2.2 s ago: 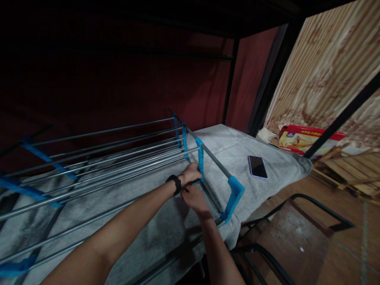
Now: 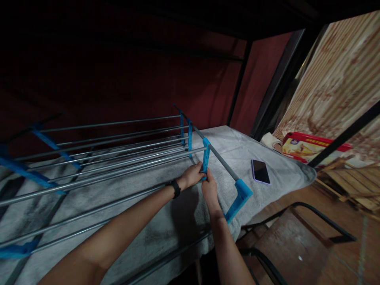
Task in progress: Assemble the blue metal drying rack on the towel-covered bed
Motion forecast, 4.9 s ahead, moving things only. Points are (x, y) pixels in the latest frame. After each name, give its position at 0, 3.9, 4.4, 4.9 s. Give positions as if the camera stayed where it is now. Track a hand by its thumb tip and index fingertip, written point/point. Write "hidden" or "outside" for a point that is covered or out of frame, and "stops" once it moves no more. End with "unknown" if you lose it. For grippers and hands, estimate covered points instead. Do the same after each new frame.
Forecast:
metal drying rack with blue brackets: (140, 165) (120, 178) stops
left hand: (204, 175)/(204, 171) (16, 244)/(7, 247) (9, 246)/(9, 243) (34, 249)/(28, 247)

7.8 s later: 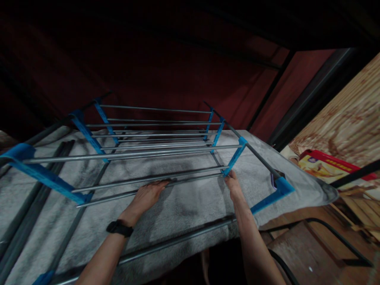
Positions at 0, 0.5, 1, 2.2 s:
left hand: (164, 188)/(170, 183) (165, 188)/(171, 183) (166, 188)/(171, 184) (146, 194)/(153, 194)
right hand: (226, 178)/(225, 171) (225, 179)/(225, 171) (221, 177)/(222, 173) (178, 189)/(174, 184)

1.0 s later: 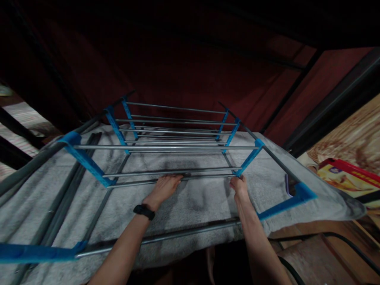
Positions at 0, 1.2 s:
left hand: (180, 182)/(184, 179) (161, 186)/(167, 186)
right hand: (232, 177)/(233, 174) (190, 184)/(187, 179)

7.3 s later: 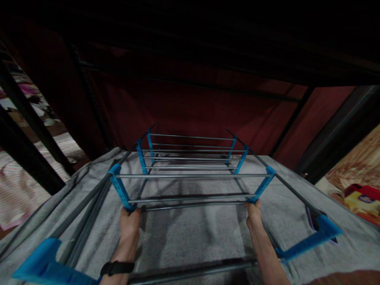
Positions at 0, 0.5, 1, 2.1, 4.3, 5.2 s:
gray metal rod: hidden hidden hidden (79, 228) (205, 227) (196, 207)
left hand: (140, 208)/(135, 205) (140, 208)/(133, 199) (147, 213)/(128, 206) outside unknown

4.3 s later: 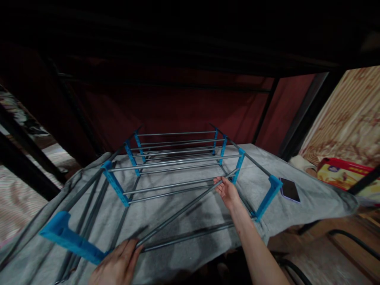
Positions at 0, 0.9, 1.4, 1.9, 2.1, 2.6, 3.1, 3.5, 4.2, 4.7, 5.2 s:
gray metal rod: (191, 204) (182, 189) (180, 190) (184, 188) (187, 189) (188, 196) (177, 191) (181, 187) (180, 183) (175, 187) (172, 180)
right hand: (221, 178)/(219, 179) (216, 177)/(215, 178) (212, 178)/(213, 179) (219, 179)/(221, 179) (219, 179)/(220, 180) (222, 184)/(221, 183) (208, 176)/(209, 177) (214, 171)/(214, 173) (209, 173)/(207, 177) (188, 186)/(183, 179) (189, 180)/(183, 174)

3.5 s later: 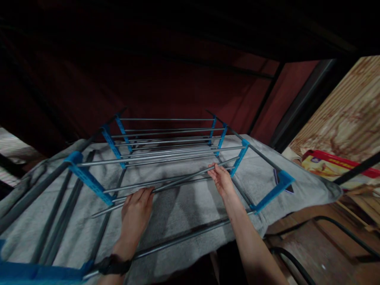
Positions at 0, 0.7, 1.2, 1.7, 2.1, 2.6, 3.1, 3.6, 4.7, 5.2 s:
gray metal rod: (177, 182) (176, 178) (170, 182) (166, 174) (168, 172) (167, 171) (169, 170) (170, 169) (171, 167) (172, 167)
left hand: (153, 195)/(154, 189) (154, 188)/(157, 181) (152, 189)/(158, 180) (117, 191)/(110, 186) (96, 188)/(93, 180) (91, 187)/(91, 184) (92, 186)/(91, 185) (90, 184)/(94, 185) (93, 180)/(95, 184) (97, 179)/(94, 182)
right hand: (214, 164)/(215, 166) (209, 167)/(206, 171) (185, 181)/(180, 174) (187, 174)/(180, 168) (187, 174)/(179, 167) (187, 174)/(179, 166) (186, 174)/(181, 167) (185, 173)/(181, 165) (187, 172)/(184, 163) (187, 171)/(184, 164)

